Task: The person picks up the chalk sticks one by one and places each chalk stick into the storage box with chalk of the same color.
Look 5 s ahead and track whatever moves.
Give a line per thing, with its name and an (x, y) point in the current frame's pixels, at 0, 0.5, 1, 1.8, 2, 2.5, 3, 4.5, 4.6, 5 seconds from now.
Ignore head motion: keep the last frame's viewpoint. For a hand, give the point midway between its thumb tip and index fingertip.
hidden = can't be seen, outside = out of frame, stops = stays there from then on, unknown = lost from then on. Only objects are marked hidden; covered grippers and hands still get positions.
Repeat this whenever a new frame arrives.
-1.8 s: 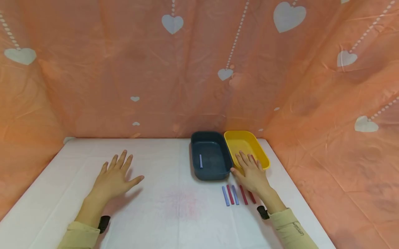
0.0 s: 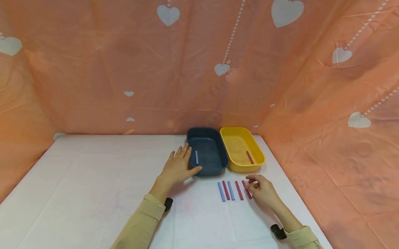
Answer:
red chalk stick: (247, 190) (246, 190) (246, 189) (244, 180) (244, 173) (243, 157) (240, 153) (232, 156) stops
right hand: (245, 184) (242, 187) (241, 187) (241, 176) (240, 169) (240, 153) (237, 148) (229, 154) stops

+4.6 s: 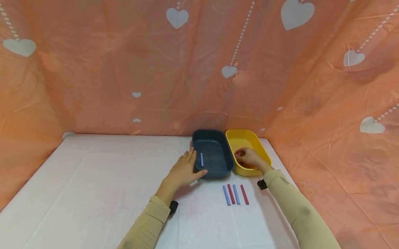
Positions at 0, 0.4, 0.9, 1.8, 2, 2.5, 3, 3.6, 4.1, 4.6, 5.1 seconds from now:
red chalk stick: (244, 194) (244, 194) (244, 194) (244, 194) (244, 194) (244, 194) (245, 195) (245, 194) (244, 193) (245, 184) (245, 171)
right hand: (234, 157) (235, 156) (239, 152) (242, 169) (241, 175) (240, 185) (238, 188) (239, 187) (239, 185) (241, 177) (241, 164)

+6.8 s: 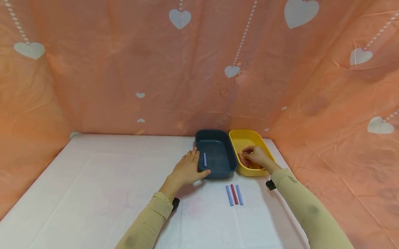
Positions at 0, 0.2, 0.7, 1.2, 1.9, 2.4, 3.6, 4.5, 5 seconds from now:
blue chalk stick: (239, 194) (239, 194) (239, 194) (239, 194) (239, 194) (239, 194) (241, 195) (241, 190) (238, 176)
right hand: (241, 155) (240, 155) (240, 156) (241, 156) (246, 155) (245, 164) (234, 189) (237, 184) (234, 170)

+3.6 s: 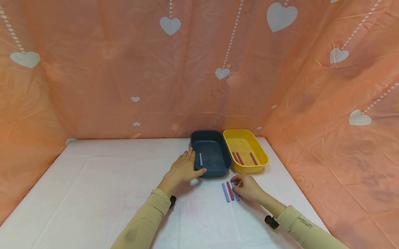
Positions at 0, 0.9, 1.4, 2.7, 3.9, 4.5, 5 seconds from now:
blue chalk stick: (236, 192) (236, 186) (232, 173) (212, 156) (206, 160) stops
right hand: (229, 187) (231, 181) (228, 167) (208, 152) (202, 156) stops

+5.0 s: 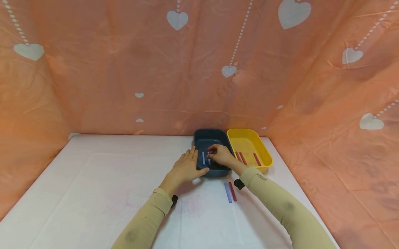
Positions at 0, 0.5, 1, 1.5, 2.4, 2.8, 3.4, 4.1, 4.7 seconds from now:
red chalk stick: (233, 192) (233, 192) (233, 192) (234, 191) (234, 191) (235, 190) (240, 179) (249, 157) (250, 154)
right hand: (206, 154) (215, 156) (227, 171) (229, 185) (228, 186) (230, 185) (236, 174) (246, 153) (246, 148)

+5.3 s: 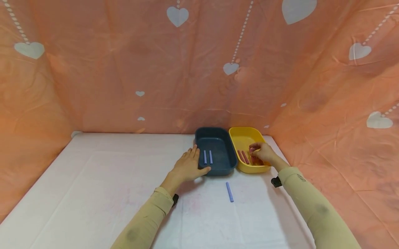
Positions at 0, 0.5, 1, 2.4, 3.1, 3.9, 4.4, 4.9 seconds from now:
blue chalk stick: (229, 192) (229, 192) (229, 192) (229, 192) (230, 192) (230, 192) (231, 189) (229, 176)
right hand: (248, 151) (247, 154) (246, 155) (234, 173) (225, 186) (224, 187) (225, 182) (225, 169)

